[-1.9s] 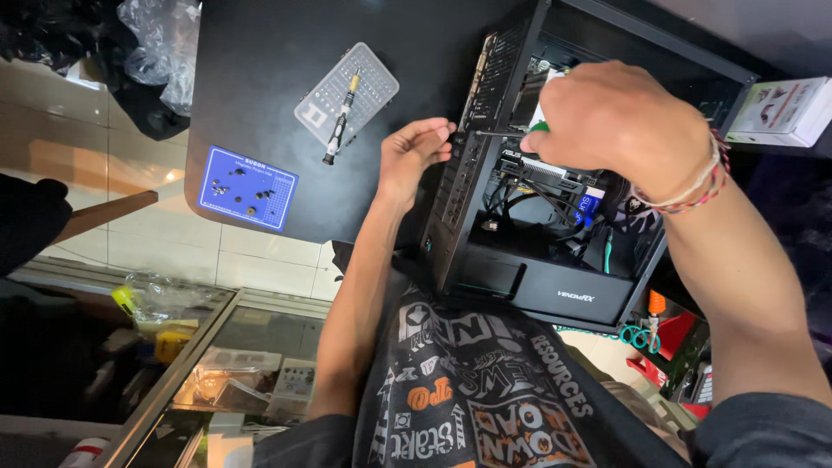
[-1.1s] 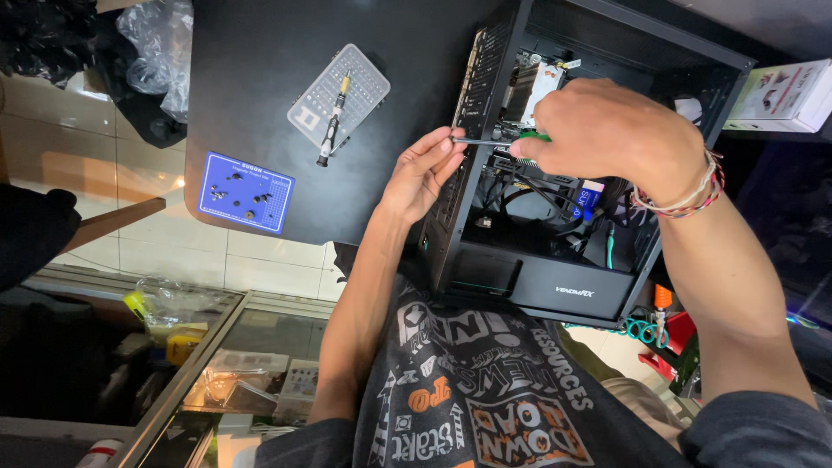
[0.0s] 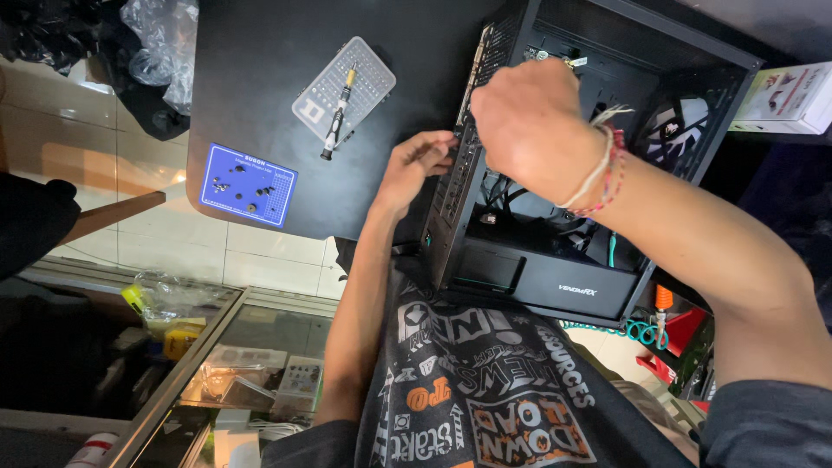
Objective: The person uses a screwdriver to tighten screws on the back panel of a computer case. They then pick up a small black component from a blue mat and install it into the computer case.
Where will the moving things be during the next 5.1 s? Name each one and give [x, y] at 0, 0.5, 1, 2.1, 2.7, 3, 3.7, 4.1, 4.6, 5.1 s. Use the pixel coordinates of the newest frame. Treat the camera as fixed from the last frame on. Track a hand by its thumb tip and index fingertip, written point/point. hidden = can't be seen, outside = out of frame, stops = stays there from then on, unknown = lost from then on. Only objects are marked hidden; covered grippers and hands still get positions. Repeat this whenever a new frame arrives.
left hand: [443, 147]/[451, 136] [462, 166]/[461, 133] [461, 166]/[460, 129] [453, 151]/[467, 142] [450, 154]/[456, 135] [447, 154]/[455, 135] [457, 163]/[455, 136] [462, 174]/[455, 133] [460, 173]/[459, 136] [488, 150]/[481, 133]
right hand: [506, 139]/[507, 137] [497, 134]/[495, 135] [502, 145]/[495, 142] [483, 163]/[492, 156] [507, 141]/[504, 160] [505, 142]/[495, 146] [504, 165]/[487, 119] [496, 158]/[499, 144] [485, 149]/[491, 151] [430, 95]/[481, 54]

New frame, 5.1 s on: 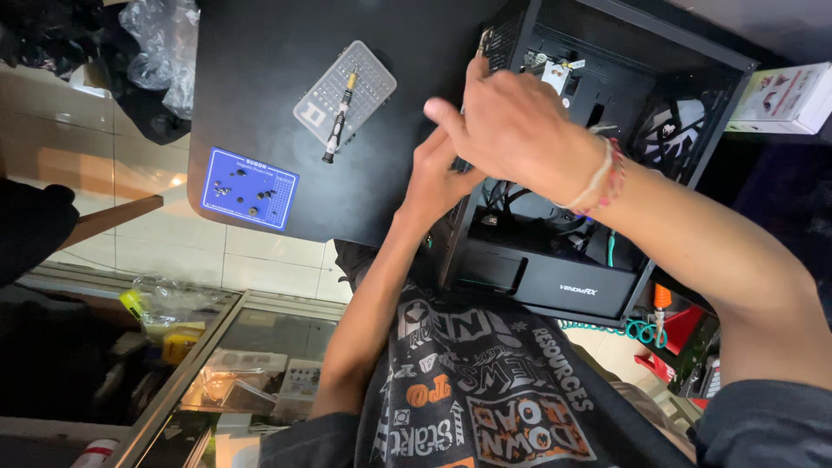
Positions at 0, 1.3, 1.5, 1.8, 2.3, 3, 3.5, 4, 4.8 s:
green and black screwdriver: hidden [499, 145] [507, 143] [512, 152] [509, 163] [490, 162] [494, 146] [506, 143] [527, 138]
left hand: [489, 155]/[483, 138] [510, 195]/[507, 123] [506, 164]/[501, 122] [491, 158]/[512, 123] [490, 171]/[503, 143] [456, 154]/[459, 134] [456, 154]/[463, 135] [461, 152]/[467, 139] [467, 148]/[466, 139]
right hand: [433, 101]/[482, 61] [517, 163]/[541, 124] [486, 159]/[535, 126] [509, 171]/[497, 134] [502, 181]/[499, 153] [517, 162]/[521, 154] [530, 147]/[520, 136] [518, 145]/[517, 157] [549, 158]/[557, 132]

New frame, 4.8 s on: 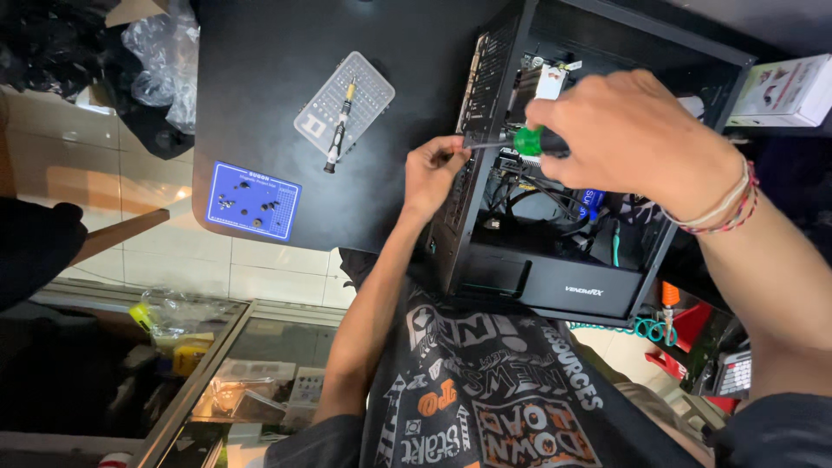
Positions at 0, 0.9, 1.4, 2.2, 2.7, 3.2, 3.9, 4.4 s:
green and black screwdriver: [526, 140] [557, 170] [549, 170] [600, 181] [613, 187] [599, 191] [592, 197] [590, 196]
left hand: [468, 152]/[466, 143] [471, 162]/[463, 153] [469, 172]/[462, 152] [502, 145]/[499, 133] [526, 171]/[533, 148] [493, 169]/[508, 153] [509, 151]/[516, 153] [500, 155]/[514, 152]
right hand: [549, 160]/[556, 133] [555, 195]/[557, 175] [539, 171]/[553, 169] [576, 183]/[582, 171] [573, 182]/[589, 174] [563, 187]/[586, 197] [557, 192]/[575, 204] [559, 190]/[575, 205]

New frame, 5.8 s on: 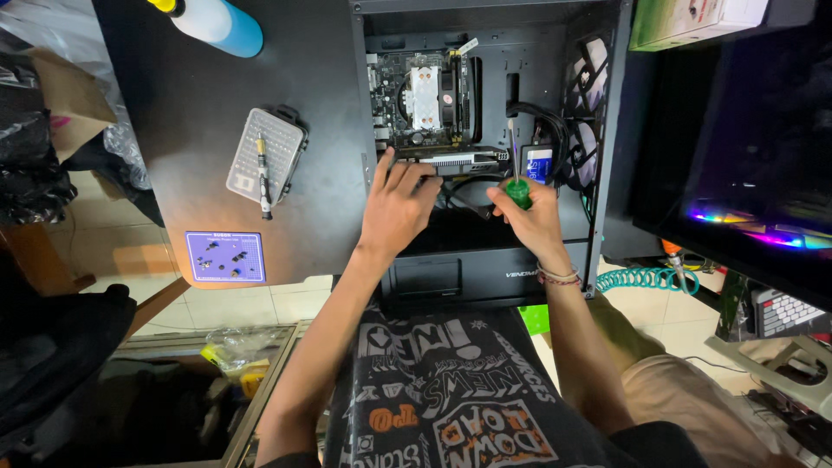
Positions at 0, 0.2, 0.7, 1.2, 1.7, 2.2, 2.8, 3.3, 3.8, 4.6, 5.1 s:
green and black screwdriver: [516, 190] [513, 190] [507, 195] [379, 230] [266, 248] [244, 215] [258, 231] stops
left hand: [434, 185]/[437, 184] [437, 185]/[438, 178] [426, 183]/[424, 194] [346, 227]/[347, 225] [253, 258]/[255, 245] [242, 258]/[234, 239] [183, 251]/[197, 251] [291, 453]/[286, 464] [255, 457]/[245, 460] [249, 251]/[240, 238] [206, 273]/[192, 265]
right hand: [490, 196]/[491, 198] [491, 202]/[488, 194] [505, 187]/[491, 188] [376, 248]/[376, 215] [275, 260]/[284, 230] [265, 220]/[273, 196] [239, 209]/[243, 207] outside outside/[100, 460] [257, 231]/[261, 223] [221, 252]/[212, 250]

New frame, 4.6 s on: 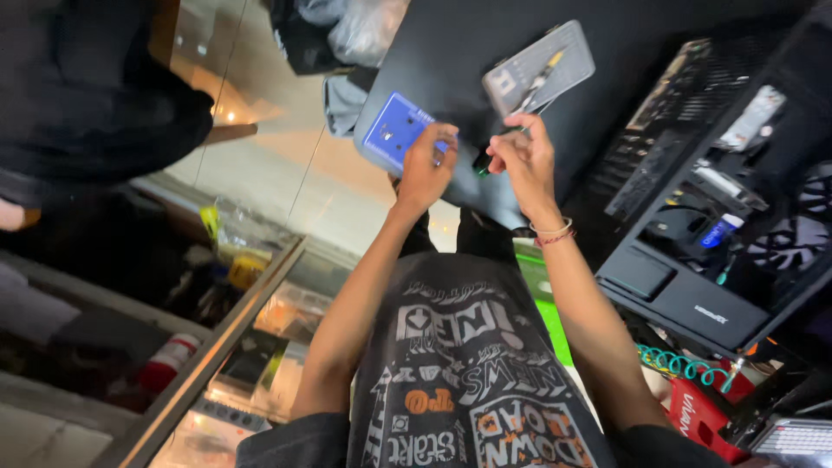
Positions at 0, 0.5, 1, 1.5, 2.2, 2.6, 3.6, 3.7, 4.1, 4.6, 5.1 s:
small silver screw: hidden hidden hidden hidden hidden hidden [396, 142] [397, 142] [400, 142] [400, 143] [378, 148]
small silver screw: hidden hidden hidden hidden [389, 139] [398, 141] [406, 142] [406, 142] [411, 142] stops
left hand: [449, 151]/[451, 133] [384, 146]/[382, 130] [375, 142]/[375, 138] [376, 141]/[374, 141] [378, 146]/[375, 140] [377, 145]/[377, 144] [395, 148]/[395, 139] [396, 147]/[397, 139] [400, 147]/[399, 138] [401, 148]/[401, 139] [378, 151]/[379, 145]
right hand: [497, 138]/[503, 133] [428, 136]/[427, 127] [391, 142]/[385, 130] [393, 142]/[386, 128] [395, 141]/[393, 137] [400, 144]/[400, 142] [409, 149]/[407, 137] [410, 148]/[408, 138] [414, 152]/[412, 137] [417, 152]/[416, 139] [411, 149]/[410, 144]

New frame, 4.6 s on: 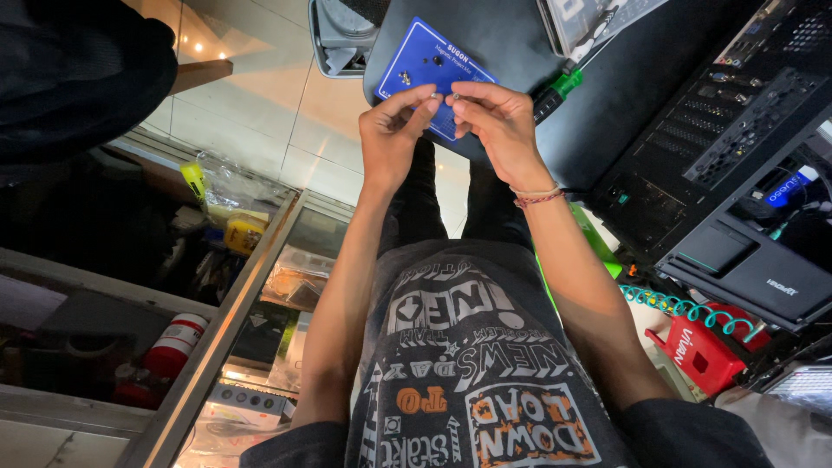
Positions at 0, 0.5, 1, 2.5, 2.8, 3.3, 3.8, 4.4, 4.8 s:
small silver screw: [434, 95] [403, 100] [405, 85] hidden hidden hidden hidden hidden hidden
small silver screw: [454, 96] [444, 98] [419, 81] hidden hidden hidden hidden hidden hidden
small black thumbscrew: [432, 115] [432, 115] [432, 115] [432, 115] [431, 115] [436, 105] [445, 106] stops
left hand: [436, 102]/[434, 89] [402, 104]/[403, 96] [398, 95]/[403, 83] [407, 104]/[404, 80] [432, 126]/[427, 108] [437, 112]/[438, 102] [439, 109]/[444, 112] [443, 111]/[449, 116] [447, 115]/[441, 98]
right hand: [455, 106]/[452, 87] [444, 101]/[442, 92] [424, 88]/[419, 78] [462, 113]/[462, 86] [460, 122]/[464, 93] [460, 117]/[465, 93] [452, 111]/[452, 98] [452, 108]/[450, 101] [455, 112]/[451, 111]

